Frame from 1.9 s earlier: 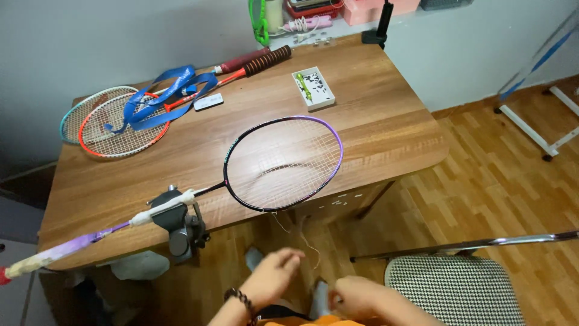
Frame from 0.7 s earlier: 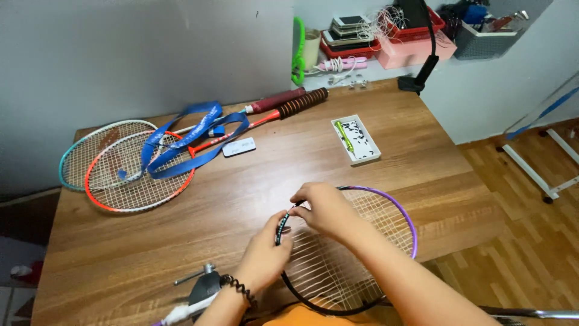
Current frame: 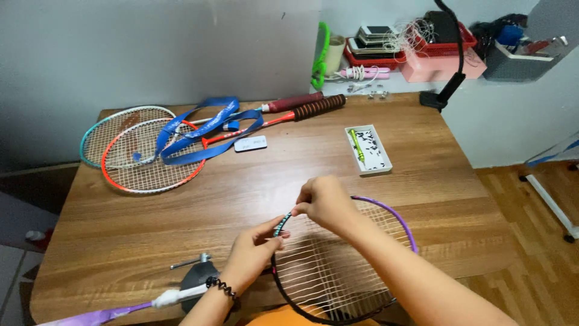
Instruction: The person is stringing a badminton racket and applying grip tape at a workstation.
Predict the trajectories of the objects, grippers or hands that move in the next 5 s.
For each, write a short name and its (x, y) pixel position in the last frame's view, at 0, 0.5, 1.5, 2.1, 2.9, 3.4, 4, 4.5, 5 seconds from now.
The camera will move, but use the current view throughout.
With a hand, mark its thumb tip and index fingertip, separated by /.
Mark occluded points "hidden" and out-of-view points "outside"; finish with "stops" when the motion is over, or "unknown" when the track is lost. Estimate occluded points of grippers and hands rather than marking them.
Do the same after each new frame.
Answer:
white racket string: hidden (298, 208) (298, 199) (292, 201) (298, 191) (290, 204) (296, 186) (296, 182) (292, 189)
left hand: (279, 240)/(285, 216) (287, 210)/(300, 204) (284, 204)/(294, 204) (288, 189)/(289, 195) (293, 196)/(293, 206) (287, 186)/(288, 189) (292, 193)/(294, 195) (285, 180)/(287, 179) (286, 192)/(292, 198)
right hand: (292, 212)/(301, 204) (298, 208)/(303, 205) (291, 191)/(308, 204) (295, 201)/(301, 208) (299, 180)/(300, 188) (297, 208)/(295, 207) (298, 180)/(301, 180) (299, 177)/(300, 185) (296, 182)/(300, 180)

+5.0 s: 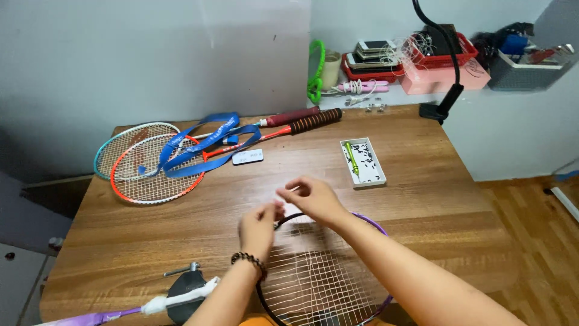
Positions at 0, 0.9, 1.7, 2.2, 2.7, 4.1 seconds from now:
white racket string: (280, 199) (302, 188) (290, 209) (286, 208) (284, 212) (289, 197)
left hand: (274, 202)/(282, 209) (289, 215)/(293, 213) (283, 210)/(282, 216) (283, 210)/(282, 218) (281, 211)/(283, 214) (275, 197)/(282, 204)
right hand: (281, 193)/(288, 190) (310, 172)/(307, 178) (291, 210)/(292, 203) (290, 209)/(289, 204) (284, 215)/(277, 182) (290, 188)/(292, 192)

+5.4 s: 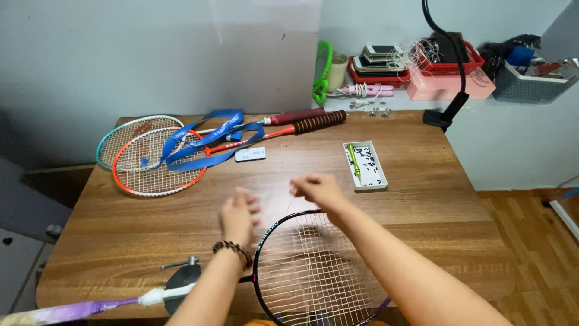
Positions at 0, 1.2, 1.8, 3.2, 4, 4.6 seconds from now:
white racket string: (290, 201) (285, 203) (282, 194) (275, 194) (283, 181) (292, 200)
left hand: (240, 188)/(252, 196) (278, 200)/(277, 204) (272, 189)/(275, 198) (247, 146)/(259, 151) (253, 171)/(264, 169) (277, 197)/(284, 206)
right hand: (294, 182)/(293, 187) (287, 195)/(286, 197) (286, 192)/(291, 200) (283, 205)/(286, 207) (291, 191)/(293, 190) (292, 185)/(292, 193)

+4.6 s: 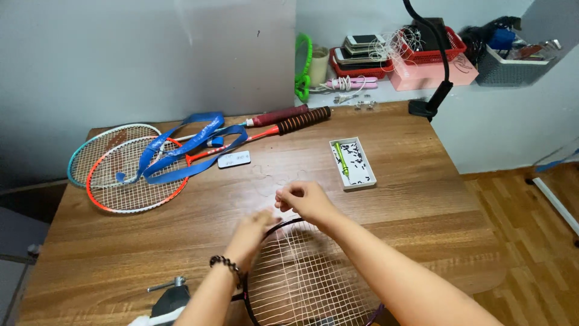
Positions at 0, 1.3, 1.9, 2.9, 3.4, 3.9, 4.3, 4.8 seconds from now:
white racket string: (279, 208) (191, 186) (185, 207) hidden hidden hidden hidden outside
left hand: (263, 206)/(271, 213) (158, 157)/(170, 160) (169, 186)/(182, 185) (256, 225)/(268, 222) (244, 234)/(255, 239) (250, 257)/(251, 243) (249, 306)/(250, 296) outside
right hand: (278, 192)/(279, 200) (338, 33)/(341, 14) (287, 156)/(276, 133) (293, 264)/(298, 255) outside outside outside outside

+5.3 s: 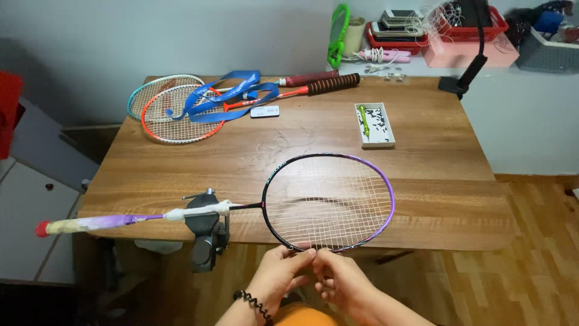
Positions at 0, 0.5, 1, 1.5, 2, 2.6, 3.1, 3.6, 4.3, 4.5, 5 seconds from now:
white racket string: (314, 254) (313, 270) (313, 288) (307, 287) (305, 299) (300, 286) (313, 281) (306, 282) (314, 277) (315, 275) (310, 279)
left hand: (310, 252)/(312, 250) (310, 279)/(308, 279) (298, 269)/(317, 266) outside (305, 260)/(316, 274) (287, 308)/(284, 323) (308, 257)/(321, 269) (311, 280)/(312, 286) (309, 269)/(317, 262) (313, 265)/(324, 275) (312, 297)/(313, 308)
right hand: (317, 259)/(318, 267) (314, 261)/(325, 281) (298, 321)/(325, 319) (325, 264)/(308, 277) outside (325, 267)/(314, 273) (315, 311)/(311, 316) (317, 270)/(306, 269) (316, 287)/(309, 289) (317, 294)/(311, 296) (326, 278)/(310, 266)

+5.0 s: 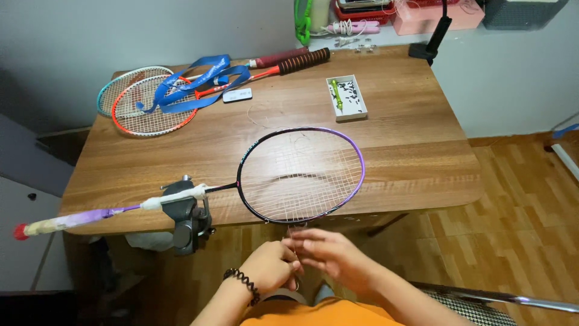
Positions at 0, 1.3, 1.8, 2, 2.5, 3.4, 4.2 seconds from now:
white racket string: (293, 249) (292, 242) (297, 239) (302, 246) (295, 243) (300, 244) (289, 263)
left hand: (298, 266)/(299, 275) (283, 236)/(294, 261) (284, 239)/(293, 244) (282, 219)/(293, 232) (298, 261)/(296, 266) (288, 263)/(292, 250) (277, 301)/(273, 299)
right hand: (307, 244)/(293, 237) (304, 231)/(288, 228) (312, 237)/(305, 244) (310, 244)/(305, 252) (302, 273)/(303, 281) (302, 277)/(305, 276) (293, 240)/(290, 253)

